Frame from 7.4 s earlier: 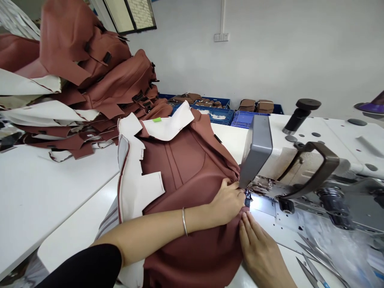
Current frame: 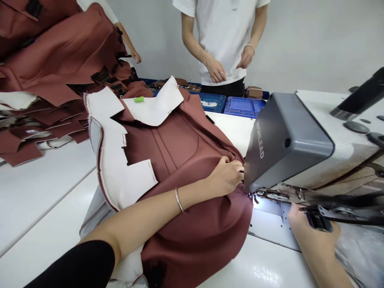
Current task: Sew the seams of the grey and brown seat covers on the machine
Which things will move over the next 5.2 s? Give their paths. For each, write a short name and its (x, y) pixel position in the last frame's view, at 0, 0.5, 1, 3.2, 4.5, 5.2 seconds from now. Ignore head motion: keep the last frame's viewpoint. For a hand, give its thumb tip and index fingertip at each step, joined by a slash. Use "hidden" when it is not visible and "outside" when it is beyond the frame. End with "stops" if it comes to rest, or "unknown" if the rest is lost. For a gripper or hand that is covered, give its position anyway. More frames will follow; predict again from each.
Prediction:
brown and grey seat cover: (175, 174) (176, 172) (178, 168) (155, 143) (181, 168) (177, 173)
long black plastic strip: hidden hidden hidden hidden (247, 207) (229, 247)
left hand: (237, 177)/(237, 180) (234, 178)/(237, 182) (238, 179)/(239, 181) outside (237, 234)/(250, 222) (244, 224)/(250, 211)

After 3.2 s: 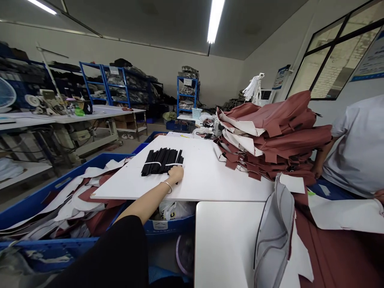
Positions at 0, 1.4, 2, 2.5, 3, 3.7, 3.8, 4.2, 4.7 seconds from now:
brown and grey seat cover: (327, 240) outside outside (321, 287) outside outside outside outside outside
long black plastic strip: (178, 162) hidden outside hidden hidden hidden hidden hidden hidden

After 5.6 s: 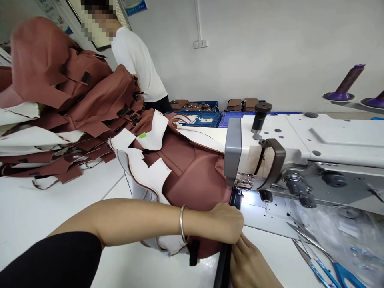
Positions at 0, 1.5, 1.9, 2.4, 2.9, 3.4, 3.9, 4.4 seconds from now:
brown and grey seat cover: (180, 178) (180, 172) (177, 175) (163, 194) (156, 203) (158, 200) (154, 198) (154, 199)
long black plastic strip: (226, 248) (236, 234) (240, 219) stops
right hand: (229, 253)/(222, 247) (241, 233)/(227, 216) (247, 234)/(229, 214) (249, 233)/(242, 221) (233, 263)/(237, 272) (241, 260)/(240, 265) (236, 266)/(233, 277) (226, 266)/(233, 275)

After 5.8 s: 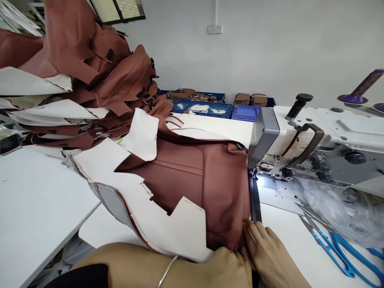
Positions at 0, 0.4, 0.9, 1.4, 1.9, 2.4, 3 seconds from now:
brown and grey seat cover: (177, 186) (179, 186) (179, 184) (177, 181) (177, 180) (177, 178) (177, 175)
left hand: (243, 271)/(242, 263) (242, 280)/(236, 274) (245, 261)/(242, 254) (255, 224)/(250, 201) (255, 224)/(250, 200) (252, 218)/(247, 202) (250, 214)/(246, 195)
right hand: (249, 241)/(243, 231) (251, 253)/(242, 237) (257, 253)/(245, 244) (255, 252)/(247, 238) (261, 251)/(251, 240) (264, 250)/(252, 238) (259, 240)/(250, 231)

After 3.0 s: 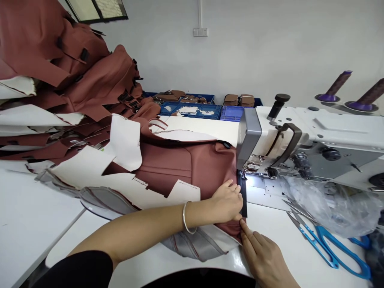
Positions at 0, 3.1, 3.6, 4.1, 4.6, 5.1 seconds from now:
brown and grey seat cover: (163, 182) (168, 148) (166, 147) (159, 173) (159, 175) (160, 172)
right hand: (249, 244)/(241, 235) (249, 189)/(244, 180) (234, 200)/(231, 191) (223, 211)/(220, 204) (239, 204)/(236, 197) (240, 208)/(234, 200)

